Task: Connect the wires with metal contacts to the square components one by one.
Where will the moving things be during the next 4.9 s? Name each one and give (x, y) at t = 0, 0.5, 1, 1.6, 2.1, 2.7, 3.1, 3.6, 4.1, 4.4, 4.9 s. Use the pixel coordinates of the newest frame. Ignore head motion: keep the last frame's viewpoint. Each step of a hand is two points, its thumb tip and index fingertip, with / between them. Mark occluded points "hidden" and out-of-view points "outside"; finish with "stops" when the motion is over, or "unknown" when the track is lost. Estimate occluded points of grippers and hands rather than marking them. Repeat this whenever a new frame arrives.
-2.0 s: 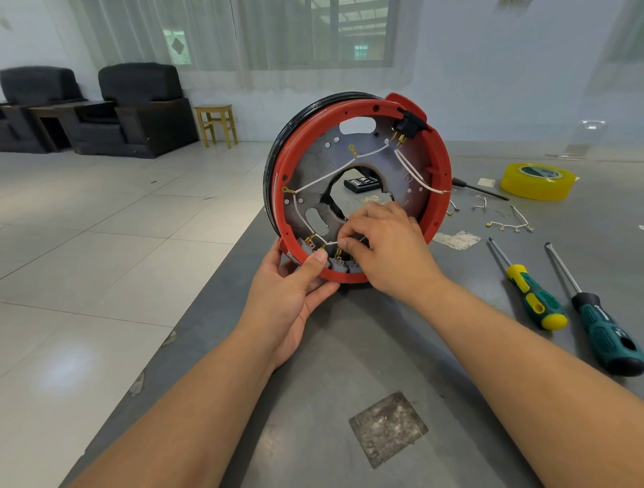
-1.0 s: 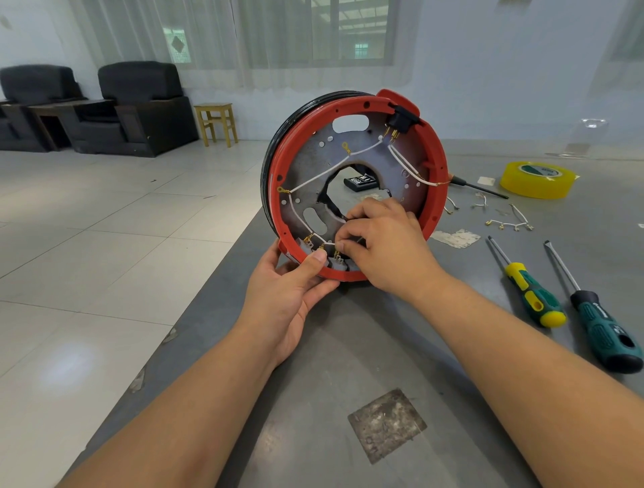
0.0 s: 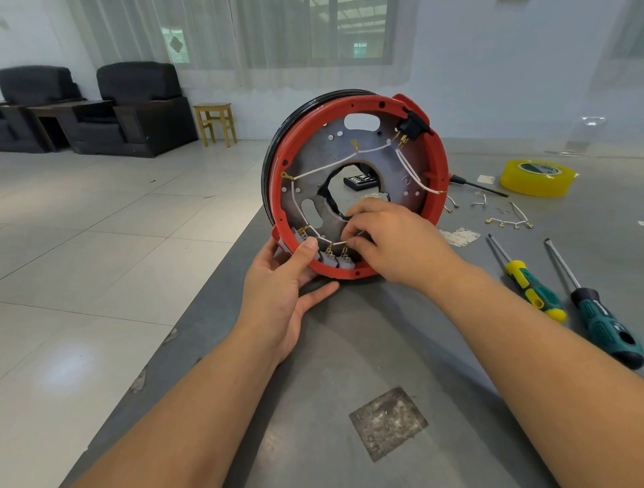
round red appliance housing: (355, 186) (358, 186) (357, 185) (359, 186) (363, 186) (364, 186) (334, 179) (324, 174) (319, 170) (321, 170) (312, 176)
left hand: (315, 242)/(306, 231) (311, 235)/(312, 232) (319, 249)/(310, 232) (323, 250)/(302, 232) (325, 249)/(300, 232) (323, 245)/(299, 228) (304, 243)/(292, 234) (301, 247)/(299, 241) (300, 246)/(296, 237) (302, 247)/(300, 239) (298, 236)/(291, 241)
right hand: (351, 235)/(345, 239) (340, 241)/(341, 242) (345, 236)/(342, 237) (343, 235)/(343, 241) (345, 238)/(343, 243) (342, 241)/(342, 244) (342, 268)/(344, 250) (334, 266)/(348, 259) (336, 255)/(351, 250) (332, 257)/(353, 253) (350, 252)/(362, 242)

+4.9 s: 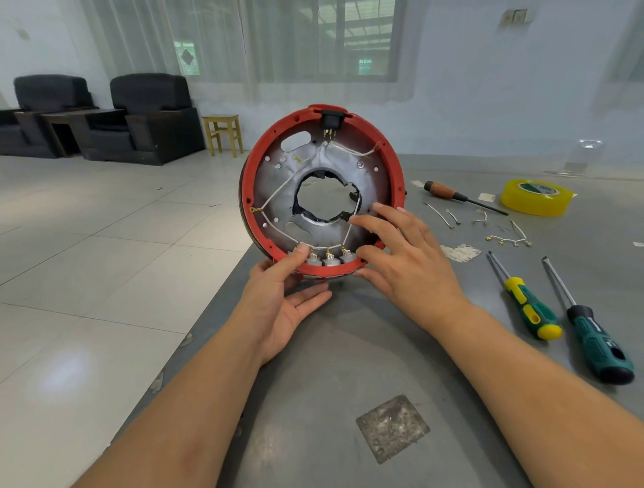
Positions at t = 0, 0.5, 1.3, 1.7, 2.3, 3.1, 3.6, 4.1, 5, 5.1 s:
round red appliance housing: (323, 192) (317, 203) (341, 253) (340, 262) stops
long white wire with metal contacts: (439, 214) (439, 214) (439, 214) (439, 214) (435, 209) (413, 224) (414, 255) (415, 197) (358, 200) (367, 210)
left hand: (310, 249)/(301, 253) (317, 252)/(300, 257) (317, 252)/(301, 287) (319, 251)/(272, 258) (382, 283)/(371, 264) (381, 280)/(369, 261) (375, 290)/(368, 261) (368, 275)/(364, 255) (346, 257)/(345, 257) (344, 257)/(343, 259)
right hand: (357, 265)/(368, 256) (396, 274)/(401, 242) (413, 239)/(419, 274) (411, 234)/(414, 285) (444, 221)/(441, 220) (431, 245)/(422, 238) (441, 268)/(442, 261) (420, 229)/(419, 224) (354, 238)/(347, 240) (356, 236)/(350, 238)

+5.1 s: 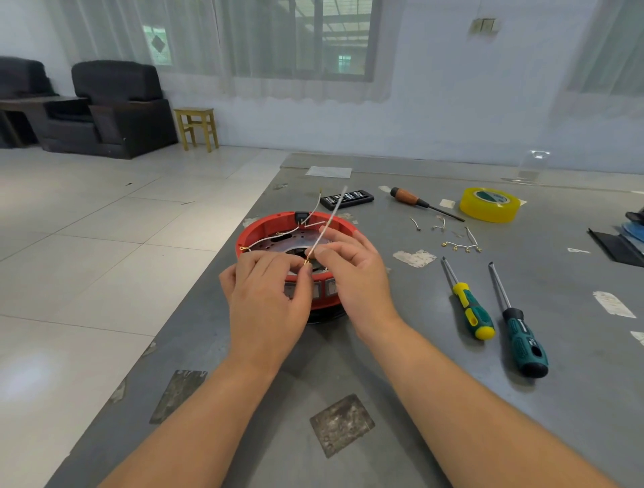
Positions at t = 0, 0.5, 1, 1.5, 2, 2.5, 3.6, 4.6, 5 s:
round red appliance housing: (300, 267) (300, 267) (299, 267) (307, 246) (321, 223) (323, 220) (341, 220) stops
long white wire with metal contacts: (328, 222) (352, 226) (356, 230) (362, 225) (370, 225) (367, 196) (336, 230) stops
left hand: (303, 268)/(302, 270) (287, 260)/(278, 244) (262, 258)/(245, 268) (271, 261)/(250, 247) (298, 269)/(252, 223) (299, 271)/(259, 227) (305, 284)/(271, 242) stops
right hand: (314, 249)/(308, 252) (323, 251)/(324, 264) (327, 256)/(325, 267) (331, 253)/(330, 261) (338, 246)/(336, 251) (334, 230)/(332, 232) (314, 265)/(316, 254) stops

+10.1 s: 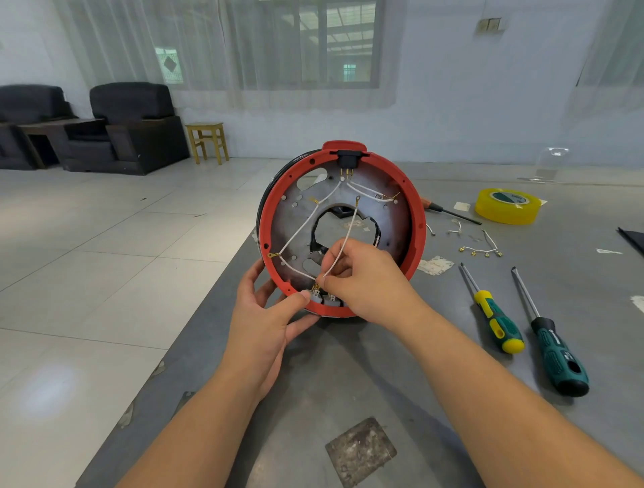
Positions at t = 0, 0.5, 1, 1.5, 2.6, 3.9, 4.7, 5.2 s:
round red appliance housing: (341, 230) (341, 230) (342, 231) (342, 232) (323, 249) (321, 279) stops
long white wire with metal contacts: (344, 242) (345, 245) (337, 247) (335, 252) (324, 248) (325, 257) stops
short white wire with metal contacts: (431, 229) (431, 229) (431, 229) (431, 229) (431, 229) hidden hidden (406, 279)
left hand: (314, 295)/(275, 258) (313, 295)/(276, 259) (314, 299)/(277, 262) (314, 300)/(276, 264) (308, 273)/(281, 259) (345, 298)/(348, 284) (344, 300)/(348, 285) (339, 305)/(339, 290)
right hand: (324, 279)/(324, 269) (323, 274)/(326, 267) (320, 279)/(322, 267) (321, 282)/(322, 274) (338, 304)/(336, 283) (424, 244)/(422, 238) (415, 255)/(408, 255) (419, 294)/(416, 294)

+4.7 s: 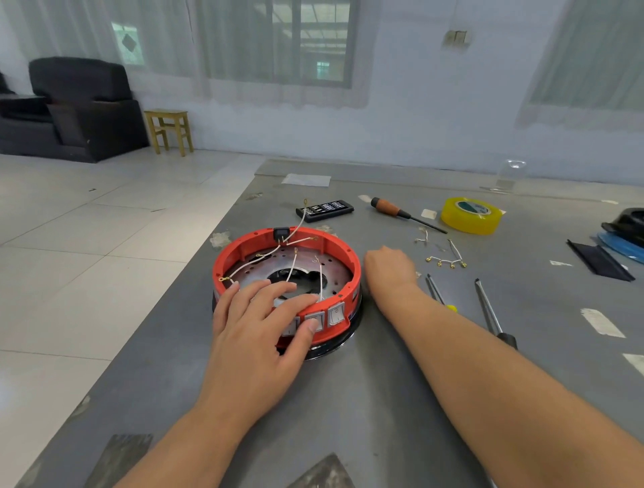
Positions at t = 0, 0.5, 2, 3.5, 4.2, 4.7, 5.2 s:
short white wire with metal contacts: hidden (374, 293) (362, 311) (306, 305) (290, 310) (307, 289) (332, 275)
left hand: (307, 320)/(312, 302) (300, 327)/(301, 307) (303, 327)/(297, 298) (285, 308)/(296, 307) (273, 303)/(277, 307) (275, 293)/(279, 295) (261, 298)/(215, 263)
right hand: (382, 265)/(376, 265) (387, 308)/(383, 307) (369, 303)/(370, 306) (314, 299)/(312, 287) (304, 297)/(307, 303) (287, 292)/(286, 291) (320, 281)/(319, 290)

